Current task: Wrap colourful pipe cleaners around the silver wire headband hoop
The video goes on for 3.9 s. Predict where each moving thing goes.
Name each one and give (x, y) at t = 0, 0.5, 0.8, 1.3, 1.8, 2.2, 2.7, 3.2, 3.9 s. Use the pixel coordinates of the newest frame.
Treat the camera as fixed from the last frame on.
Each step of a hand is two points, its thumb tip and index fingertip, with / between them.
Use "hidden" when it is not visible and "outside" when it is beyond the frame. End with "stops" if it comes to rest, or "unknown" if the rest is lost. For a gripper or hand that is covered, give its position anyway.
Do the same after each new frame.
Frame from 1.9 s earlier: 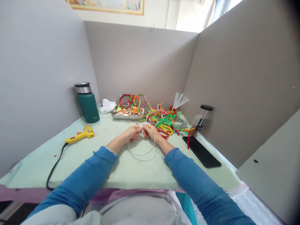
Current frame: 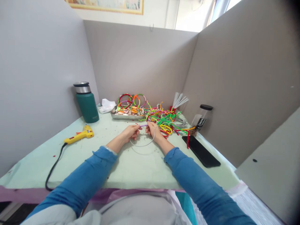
right hand: (147, 121)/(147, 128) (147, 120)/(147, 127) (147, 121)/(146, 128) (149, 119)/(147, 127) (151, 118)/(148, 127) (146, 122)/(146, 128) (147, 121)/(146, 127) (157, 119)/(156, 121) (152, 126)/(155, 126)

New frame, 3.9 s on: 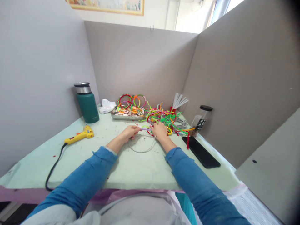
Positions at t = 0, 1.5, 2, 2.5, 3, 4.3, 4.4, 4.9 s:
silver wire headband hoop with purple wrapping: (142, 140) (142, 145) stops
green pipe cleaner: hidden (151, 125) (156, 122) (142, 121) (144, 120) (140, 114) (140, 115) (143, 114)
green pipe cleaner: hidden hidden (187, 122) (177, 140) stops
left hand: (143, 129)/(142, 131) (147, 132)/(139, 135) (147, 136)/(143, 138) (147, 136)/(142, 139) (147, 134)/(141, 137) (146, 136)/(143, 137) stops
right hand: (152, 126)/(155, 127) (144, 128)/(147, 130) (168, 112)/(166, 115) (152, 120)/(151, 119) (155, 128)/(154, 129) (141, 131)/(145, 132) stops

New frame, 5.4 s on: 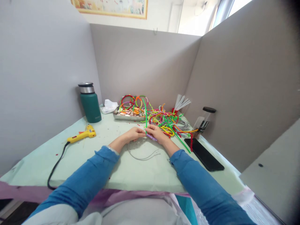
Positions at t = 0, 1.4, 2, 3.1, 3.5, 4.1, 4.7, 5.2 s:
silver wire headband hoop with purple wrapping: (143, 146) (143, 142) (142, 142) (143, 134) (142, 133) (142, 134) (143, 138) (144, 139)
green pipe cleaner: (146, 114) (146, 118) (146, 119) (146, 126) (156, 104) (159, 105) (153, 110) (116, 112)
left hand: (149, 136)/(144, 138) (147, 132)/(146, 130) (145, 132)/(143, 135) (142, 124)/(139, 125) (142, 127)/(140, 128) (144, 127)/(142, 129) (144, 128)/(141, 131) (143, 129)/(141, 128)
right hand: (145, 129)/(148, 132) (146, 127)/(148, 131) (145, 132)/(145, 131) (144, 130)/(143, 131) (145, 127)/(143, 127) (147, 126)/(143, 123) (145, 126)/(142, 118) (145, 128)/(145, 130)

